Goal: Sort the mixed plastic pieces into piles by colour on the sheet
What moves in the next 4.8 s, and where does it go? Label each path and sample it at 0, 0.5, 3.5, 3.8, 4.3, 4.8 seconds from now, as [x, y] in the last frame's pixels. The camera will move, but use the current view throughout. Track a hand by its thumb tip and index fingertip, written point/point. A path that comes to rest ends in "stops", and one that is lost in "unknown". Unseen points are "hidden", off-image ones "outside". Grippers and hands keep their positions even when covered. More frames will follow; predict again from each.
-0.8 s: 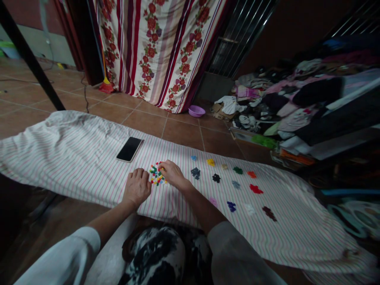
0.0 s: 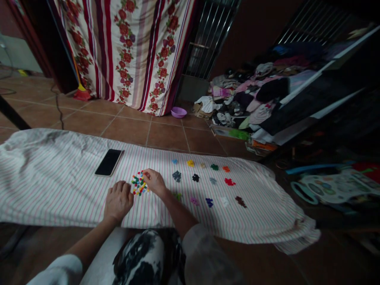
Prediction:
small red plastic piece: [142, 173] [155, 171] hidden hidden hidden hidden
right hand: [144, 177]/[141, 174] [155, 173]/[153, 172] unknown

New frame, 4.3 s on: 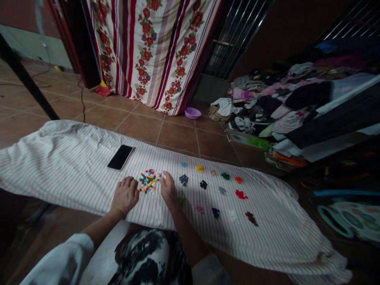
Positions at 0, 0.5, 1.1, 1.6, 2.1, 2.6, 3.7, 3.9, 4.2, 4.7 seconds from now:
heap of mixed-colour plastic pieces: [149, 180] [146, 181] [140, 185] [145, 181] [150, 178] [152, 173] [151, 179] stops
right hand: [163, 178]/[162, 172] [145, 175]/[145, 169] [137, 188]/[136, 182] [149, 174]/[146, 170] [141, 186]/[143, 176] [144, 175]/[147, 166] [147, 194]/[147, 183] [146, 194]/[146, 182] [145, 197]/[146, 184] [145, 192]/[144, 180]

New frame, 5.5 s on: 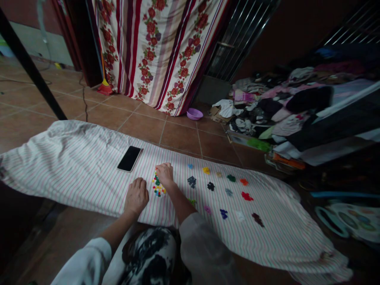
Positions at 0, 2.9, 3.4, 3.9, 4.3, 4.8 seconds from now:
right hand: [157, 169]/[154, 170] [244, 183]/[245, 181] [254, 190]/[254, 188] [239, 186]/[238, 185] [201, 182]/[198, 180] [168, 192]/[163, 189]

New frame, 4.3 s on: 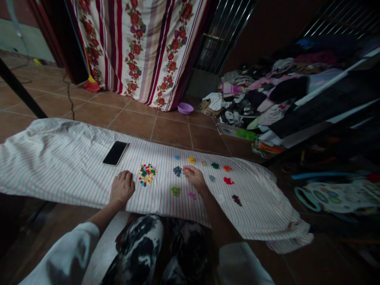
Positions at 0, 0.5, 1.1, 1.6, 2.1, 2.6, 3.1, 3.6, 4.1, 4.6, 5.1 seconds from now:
small yellow plastic piece: hidden hidden hidden hidden [151, 179] [152, 177] [163, 170] [191, 163] [194, 162] hidden hidden
right hand: [185, 170]/[183, 168] [154, 182]/[150, 180] [152, 180]/[147, 177] [153, 181]/[149, 178] [153, 181]/[149, 178] [154, 179]/[151, 177] [162, 172]/[162, 172] [193, 163]/[192, 162] [197, 163]/[194, 161] [198, 163]/[195, 161] [173, 170]/[170, 168]

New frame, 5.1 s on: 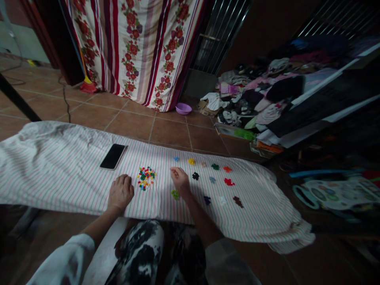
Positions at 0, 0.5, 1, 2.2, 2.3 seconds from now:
small yellow plastic piece: hidden hidden [151, 182] [193, 163] [194, 164]
right hand: [172, 172]/[169, 170] [152, 185]/[148, 183] [152, 184]/[149, 182] [194, 165]/[192, 163] [197, 165]/[195, 163]

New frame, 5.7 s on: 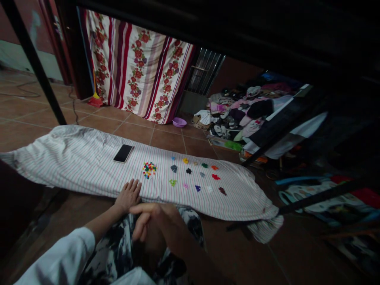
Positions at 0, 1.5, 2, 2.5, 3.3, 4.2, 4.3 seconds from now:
left hand: [138, 195]/[141, 184] [146, 193]/[150, 180] [148, 193]/[150, 181] [148, 193]/[150, 181] [148, 193]/[150, 181] [144, 189]/[146, 186] [143, 189]/[145, 186]

